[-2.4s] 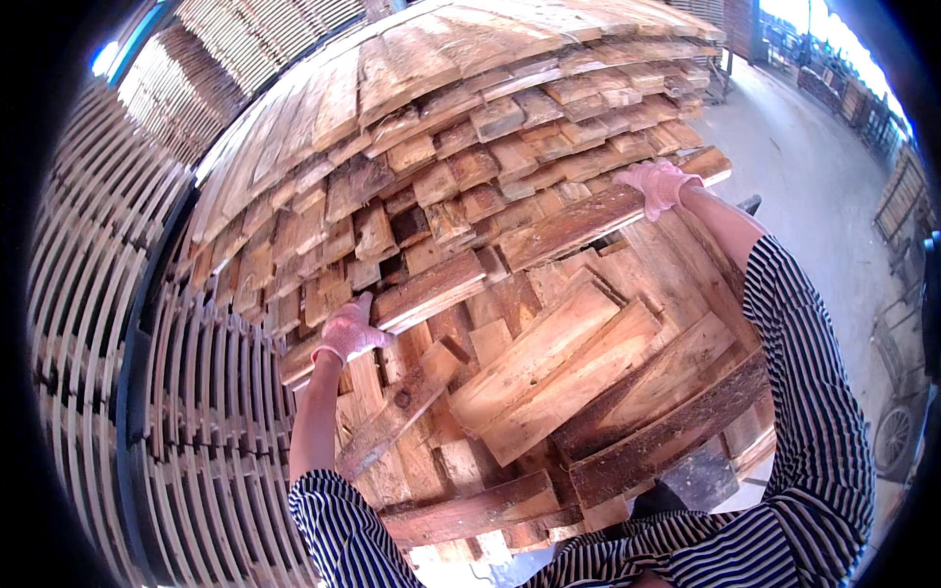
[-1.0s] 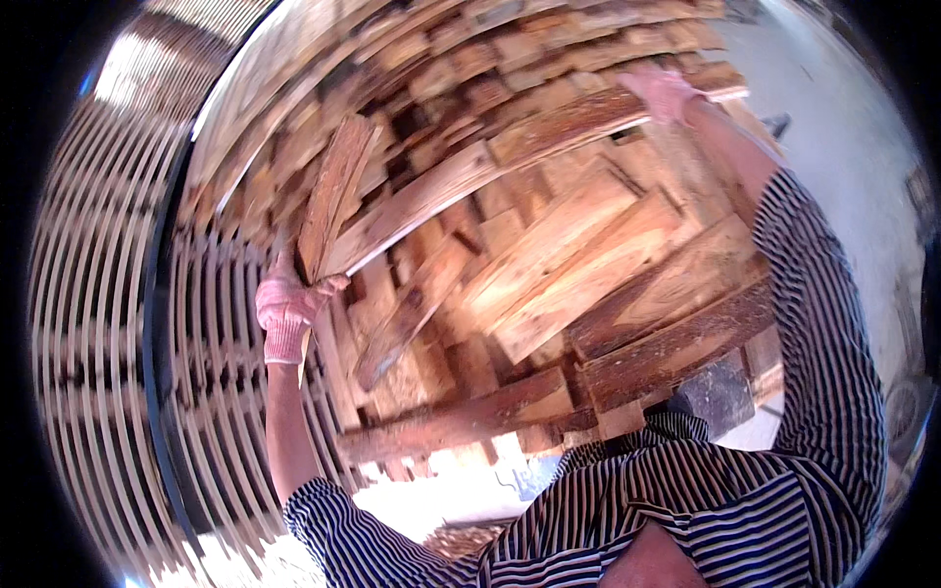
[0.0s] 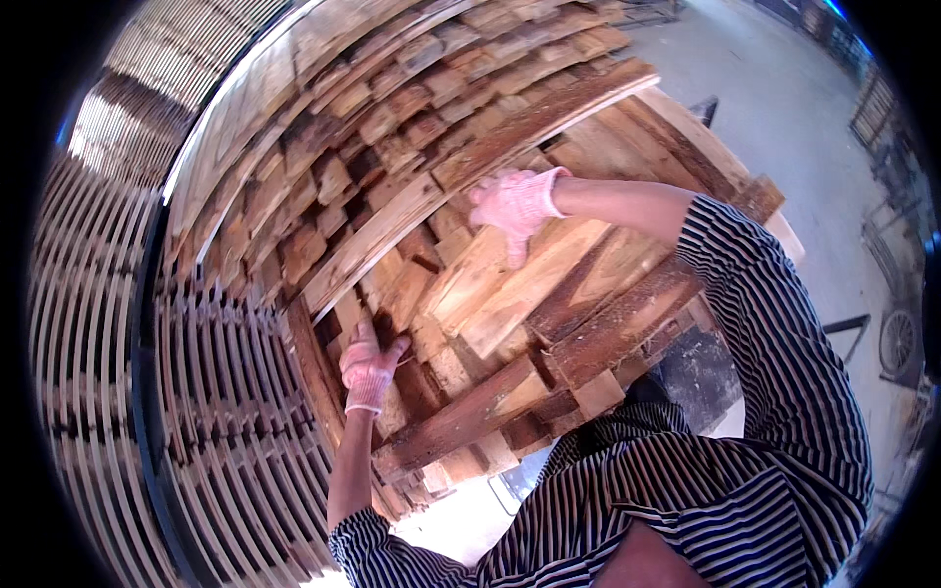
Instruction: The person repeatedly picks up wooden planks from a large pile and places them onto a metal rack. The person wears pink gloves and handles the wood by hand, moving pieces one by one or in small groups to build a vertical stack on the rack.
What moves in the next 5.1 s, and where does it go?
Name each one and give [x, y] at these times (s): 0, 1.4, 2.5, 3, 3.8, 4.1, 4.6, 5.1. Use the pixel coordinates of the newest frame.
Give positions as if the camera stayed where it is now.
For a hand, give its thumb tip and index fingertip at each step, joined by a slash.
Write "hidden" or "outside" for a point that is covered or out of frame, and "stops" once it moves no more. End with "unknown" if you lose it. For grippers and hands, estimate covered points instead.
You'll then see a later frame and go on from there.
reddish plank with a knot: [397, 309] [641, 159] stops
pale wide plank: [482, 268] [626, 128] [666, 132] stops
pale tapered plank: [535, 287] [539, 255] hidden hidden hidden hidden hidden hidden
left hand: [412, 343]/[366, 314] [566, 274]/[528, 230] [747, 203]/[709, 162] [834, 303]/[828, 276] [751, 354]/[737, 335] [738, 347]/[728, 324] [751, 337]/[745, 331] [725, 327]/[722, 309]
right hand: [524, 265]/[480, 218] [637, 140]/[643, 127] [792, 248]/[812, 215] [791, 307]/[791, 292] [758, 363]/[757, 371] [755, 332]/[761, 346] [764, 331]/[756, 334] [770, 328]/[761, 329]

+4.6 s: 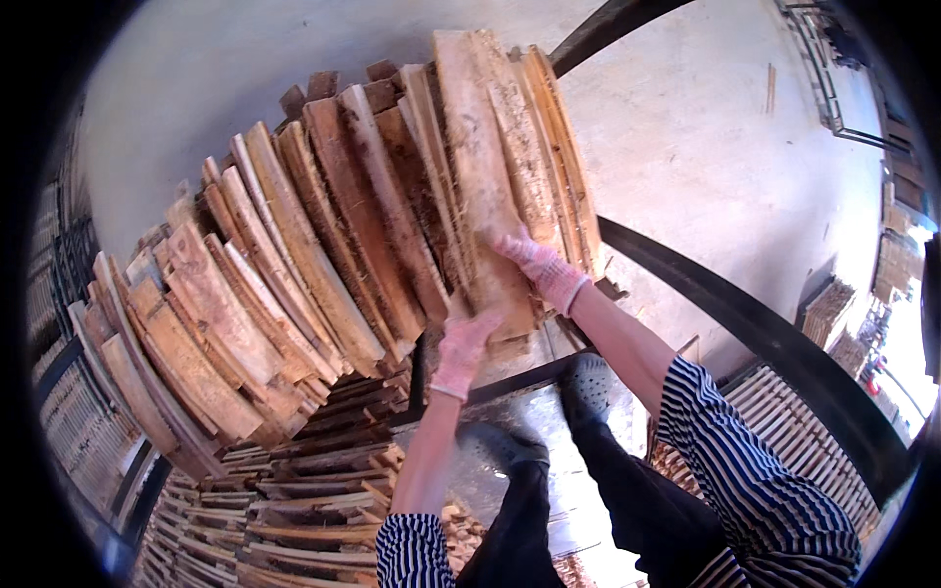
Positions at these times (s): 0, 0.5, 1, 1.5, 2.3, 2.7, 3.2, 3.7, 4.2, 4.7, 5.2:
bundle of long planks with a wide tan board: [479, 184] [483, 192] [534, 352] [527, 407] hidden hidden outside stops
bundle of short mixed planks: hidden hidden hidden hidden hidden hidden hidden hidden [166, 412] [166, 412] [186, 415]
left hand: [506, 308]/[480, 279] [451, 301]/[408, 292] [560, 410]/[570, 390] [528, 468]/[548, 434] unknown
right hand: [505, 237]/[499, 233] [507, 233]/[495, 232] [548, 375]/[561, 327] [518, 431]/[505, 408] unknown

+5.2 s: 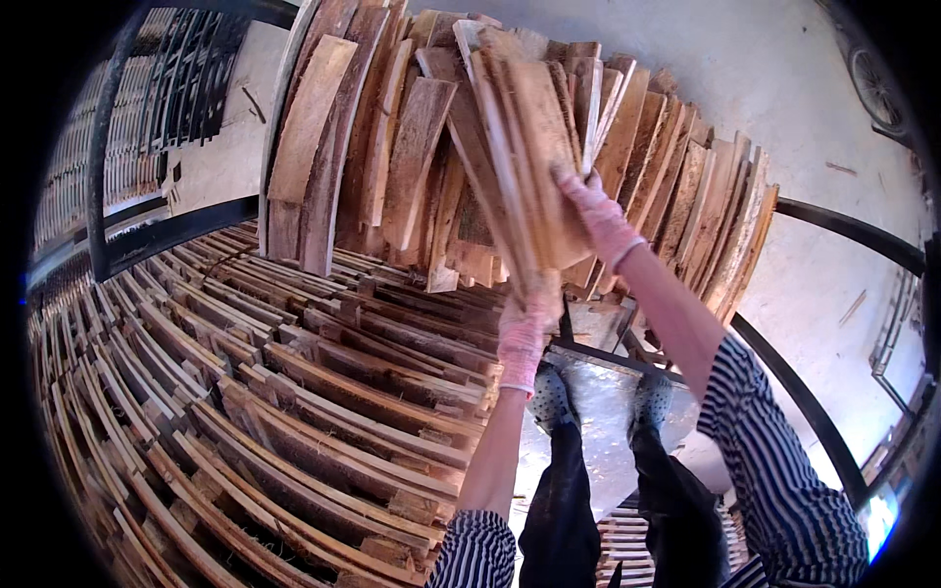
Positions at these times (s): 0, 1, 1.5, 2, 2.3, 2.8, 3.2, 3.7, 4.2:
bundle of short mixed planks: [522, 169] [746, 473] hidden hidden hidden hidden hidden hidden hidden
bundle of rough bark-edged planks: hidden hidden hidden hidden hidden hidden hidden [719, 214] [646, 179]
left hand: [526, 284]/[528, 284] [711, 463]/[662, 411] unknown
right hand: [549, 169]/[584, 176] [728, 455]/[699, 425] unknown

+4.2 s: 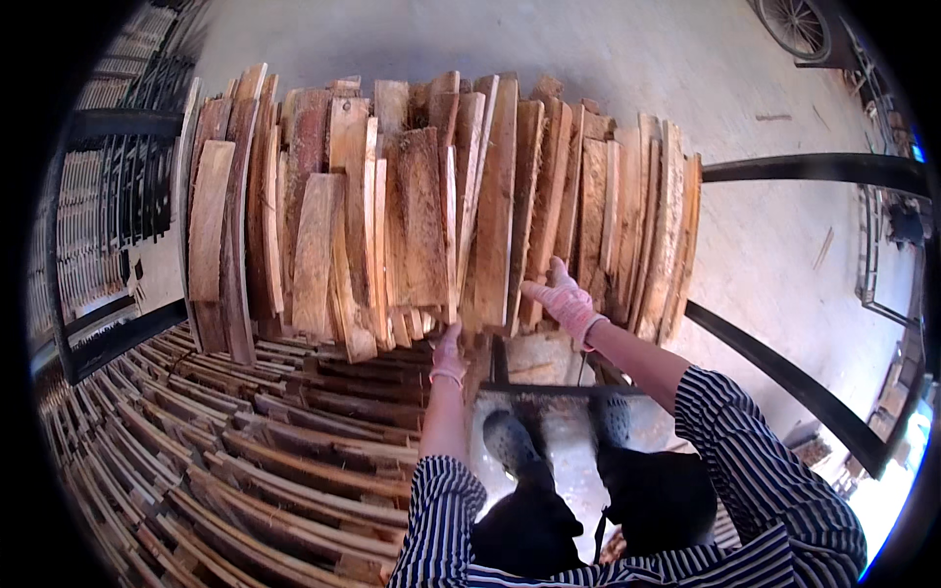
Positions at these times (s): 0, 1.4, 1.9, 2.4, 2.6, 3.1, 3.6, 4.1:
bundle of rough bark-edged planks: [515, 206] [574, 201] [523, 202] [563, 228] [562, 236] [648, 370] hidden hidden
left hand: [462, 318]/[459, 319] [593, 324]/[574, 343] [495, 239]/[465, 239] [520, 261]/[526, 256] [522, 248]/[525, 247] [576, 312]/[583, 321] unknown
right hand: [526, 285]/[559, 260] [609, 218]/[596, 184] [546, 248]/[556, 212] [561, 290]/[551, 267] [571, 279]/[547, 275] [604, 326]/[580, 343] unknown

